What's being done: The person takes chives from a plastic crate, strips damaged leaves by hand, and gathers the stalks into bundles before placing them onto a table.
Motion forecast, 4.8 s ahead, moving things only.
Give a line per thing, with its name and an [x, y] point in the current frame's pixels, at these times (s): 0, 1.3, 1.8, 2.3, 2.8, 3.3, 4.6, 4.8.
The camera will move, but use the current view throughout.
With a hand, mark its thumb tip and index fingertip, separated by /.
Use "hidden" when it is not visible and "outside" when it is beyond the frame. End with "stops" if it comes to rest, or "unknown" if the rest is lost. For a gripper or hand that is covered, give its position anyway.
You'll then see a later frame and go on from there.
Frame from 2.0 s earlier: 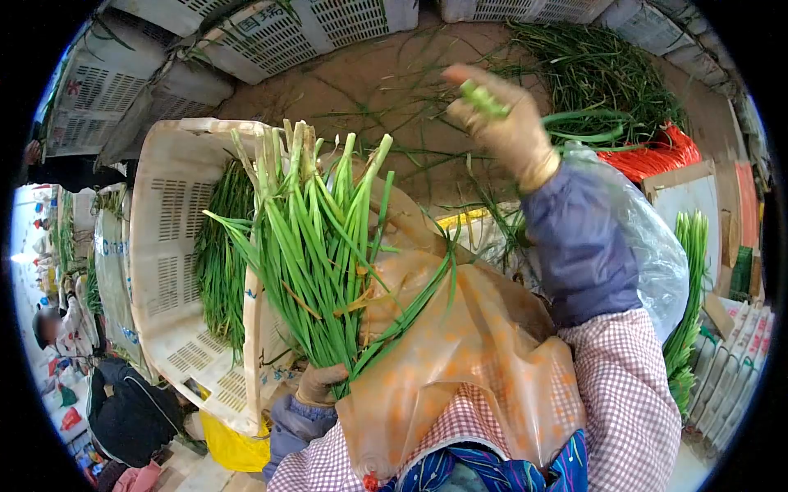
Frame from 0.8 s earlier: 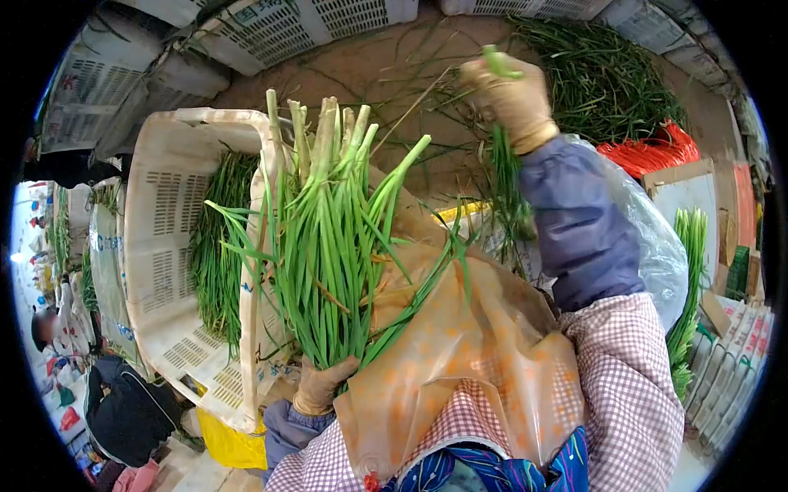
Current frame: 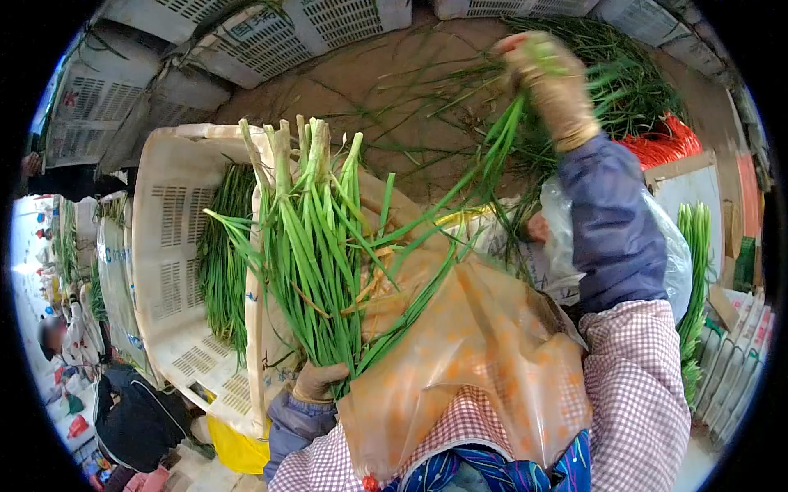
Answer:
bunch of untrimmed chives: [310, 246] [309, 247] [314, 247] [317, 246] [314, 246] [271, 257] [425, 141] [359, 154]
handful of cleaned chives: [507, 133] [483, 159] [476, 156] [465, 121] [535, 145] [561, 130] [597, 223] [733, 175]
left hand: [346, 370]/[354, 337] [347, 367]/[352, 337] [348, 368]/[351, 338] [349, 371]/[348, 338] [350, 367]/[354, 334] [313, 371]/[324, 359] [438, 239]/[447, 213] [363, 212]/[347, 178]
right hand: [505, 53]/[503, 56] [442, 84]/[446, 94] [456, 60]/[454, 67] [376, 182]/[371, 173] [540, 49]/[544, 55] [579, 33]/[576, 35] [540, 103]/[535, 113] unknown

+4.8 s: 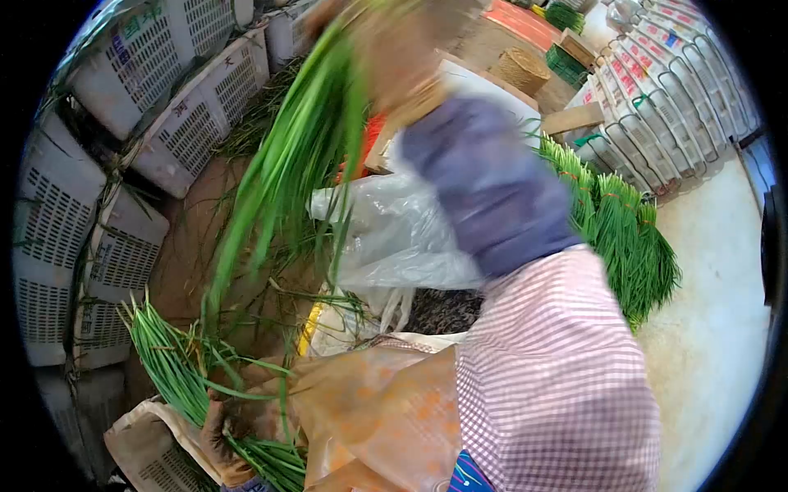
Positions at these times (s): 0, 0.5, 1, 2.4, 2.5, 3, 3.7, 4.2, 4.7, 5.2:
bunch of untrimmed chives: [187, 381] [166, 351] [196, 359] [267, 407] [266, 404] [263, 412] [254, 416] [258, 418] [243, 422] [246, 420]
handful of cleaned chives: [295, 141] [508, 186] [489, 185] hidden hidden hidden hidden hidden hidden hidden
left hand: [216, 412]/[199, 397] [192, 379]/[193, 368] [276, 463]/[259, 444] [272, 420]/[263, 392] [273, 415]/[260, 389] [261, 431]/[256, 398] [255, 427]/[237, 407] [270, 433]/[256, 410] [255, 437]/[243, 407] [262, 434]/[243, 409]
right hand: [324, 22]/[322, 26] [447, 113]/[452, 110] [246, 354]/[245, 382] [242, 156]/[232, 167] [228, 305]/[218, 288] [269, 202]/[271, 188] [265, 391]/[275, 391] [266, 239]/[252, 227] [245, 390]/[257, 394] [231, 366]/[240, 359]

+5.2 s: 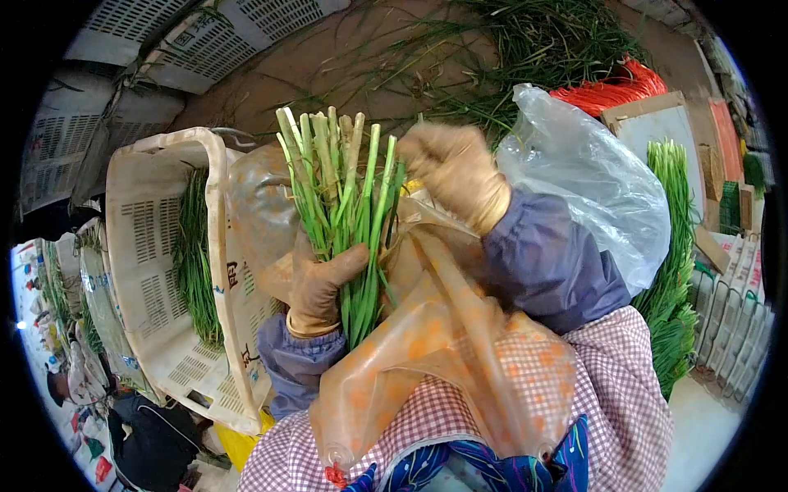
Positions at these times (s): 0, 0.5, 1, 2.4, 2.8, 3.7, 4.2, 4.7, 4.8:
bunch of untrimmed chives: [348, 221] [348, 227] [357, 227] [346, 229] [331, 233] [340, 227] stops
handful of cleaned chives: hidden hidden [390, 208] [429, 171] [493, 109] [451, 176] [518, 71] [488, 168] [470, 181]
left hand: [362, 252]/[350, 207] [350, 250]/[365, 208] [365, 250]/[361, 202] [347, 250]/[356, 204] [310, 247]/[350, 207] [313, 238]/[354, 209] [306, 241]/[346, 222] [303, 242]/[349, 210] [307, 240]/[336, 209]
right hand: [396, 151]/[405, 152] [376, 194]/[369, 192] [393, 184]/[383, 186] [375, 142]/[369, 171] [488, 46]/[470, 45] [378, 192]/[363, 149] outside/[528, 9] [432, 114]/[426, 132] [389, 136]/[392, 152]

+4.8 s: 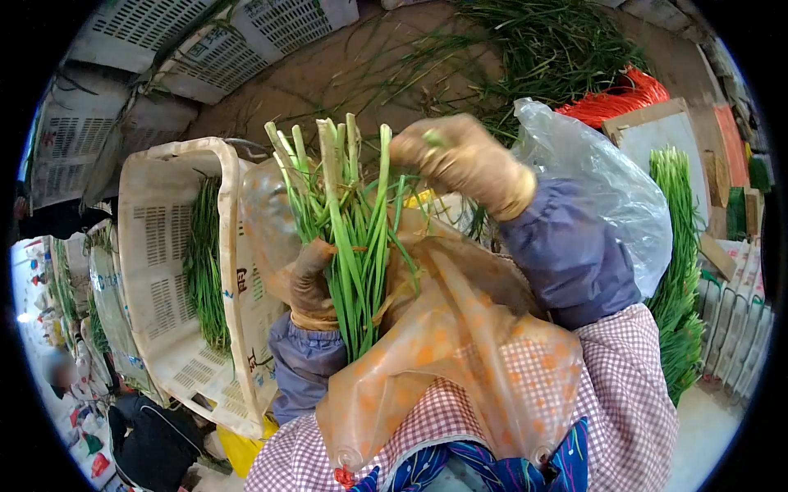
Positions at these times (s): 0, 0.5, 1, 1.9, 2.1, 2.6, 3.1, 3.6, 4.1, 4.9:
bunch of untrimmed chives: [348, 236] [319, 242] [327, 231] [338, 233] [334, 234] [341, 231] [338, 226] stops
handful of cleaned chives: [468, 191] [491, 126] [429, 190] [469, 144] [454, 130] [517, 128] [507, 109] [485, 101] [430, 211] [440, 190]
left hand: [314, 247]/[343, 218] [298, 260]/[327, 219] [330, 246]/[342, 216] [343, 241]/[351, 216] [333, 237]/[345, 206] [351, 251]/[351, 205] [334, 243]/[351, 205] [322, 221]/[342, 198] [341, 243]/[350, 211] [357, 235]/[358, 210]
right hand: [391, 149]/[395, 164] [564, 47]/[542, 50] [347, 188]/[345, 172] [391, 210]/[371, 190] [384, 201]/[355, 186] [559, 15]/[549, 21] [498, 33]/[487, 37] [563, 11]/[549, 10] [365, 207]/[366, 205] [346, 208]/[345, 199]

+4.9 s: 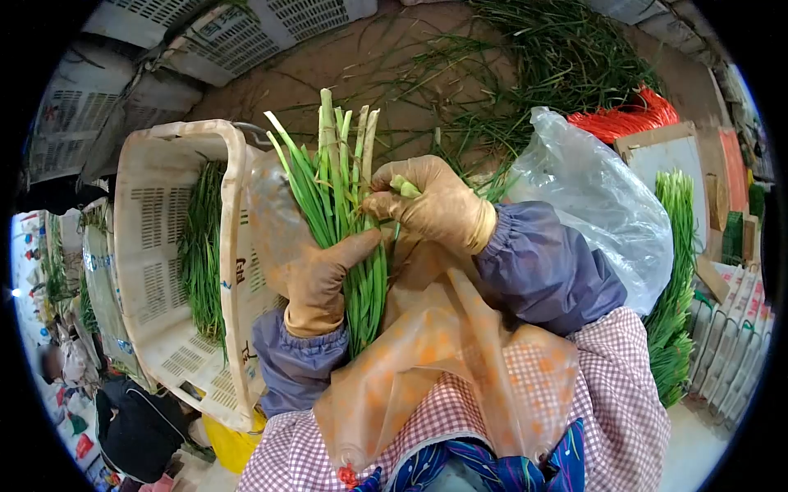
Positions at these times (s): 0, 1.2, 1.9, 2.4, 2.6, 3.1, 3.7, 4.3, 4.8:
bunch of untrimmed chives: [348, 225] [348, 228] [327, 234] [349, 226] [354, 224] [356, 222] [352, 228] [343, 223] [329, 229]
handful of cleaned chives: [462, 197] [511, 141] [446, 204] [481, 182] [461, 197] [461, 196] [521, 145] [481, 125] [457, 192]
left hand: [374, 237]/[375, 209] [367, 240]/[359, 203] [342, 221]/[351, 212] [366, 239]/[363, 218] [379, 234]/[372, 212] [375, 238]/[380, 211] [373, 244]/[367, 218] [326, 215]/[358, 197] [328, 214]/[334, 181]
right hand: [364, 207]/[363, 197] [503, 71]/[513, 48] [391, 181]/[391, 193] [449, 117]/[445, 115] [378, 195]/[377, 194] [404, 173]/[398, 169] [532, 69]/[538, 60] [568, 36]/[547, 36] [419, 135]/[418, 137]

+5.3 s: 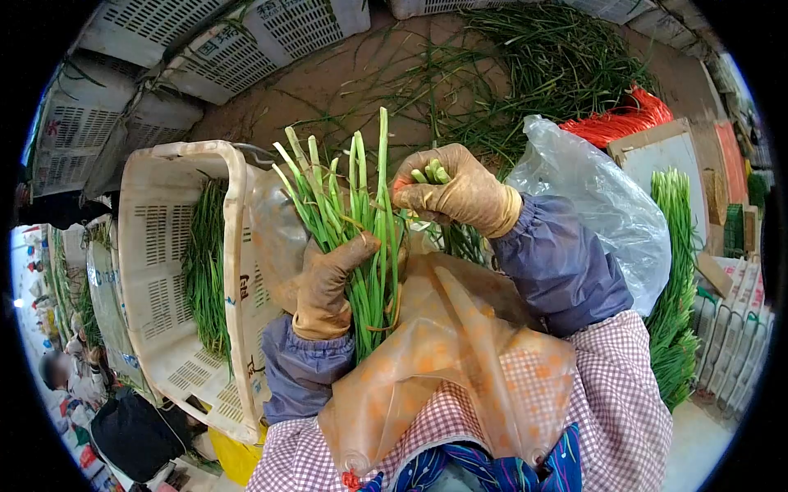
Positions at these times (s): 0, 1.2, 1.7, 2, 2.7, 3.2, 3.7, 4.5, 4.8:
bunch of untrimmed chives: [357, 240] [348, 240] [346, 242] [356, 237] [342, 244] [322, 247] [333, 246] [345, 244] [336, 244]
handful of cleaned chives: [456, 221] [489, 132] [458, 191] [477, 187] [427, 187] [413, 192] [417, 215] [444, 174] [488, 155]
left hand: [371, 239]/[377, 225] [337, 236]/[368, 222] [357, 243]/[367, 230] [361, 234]/[372, 228] [349, 233]/[358, 221] [322, 240]/[344, 220] [339, 238]/[348, 225] [364, 235]/[352, 217] [355, 240]/[349, 227]
right hand: [396, 200]/[398, 198] [500, 51]/[494, 37] [417, 129]/[420, 131] [425, 125]/[416, 120] [363, 120]/[362, 134] [340, 151]/[344, 152] [353, 189]/[354, 186] [383, 163]/[379, 155] [440, 75]/[442, 62]

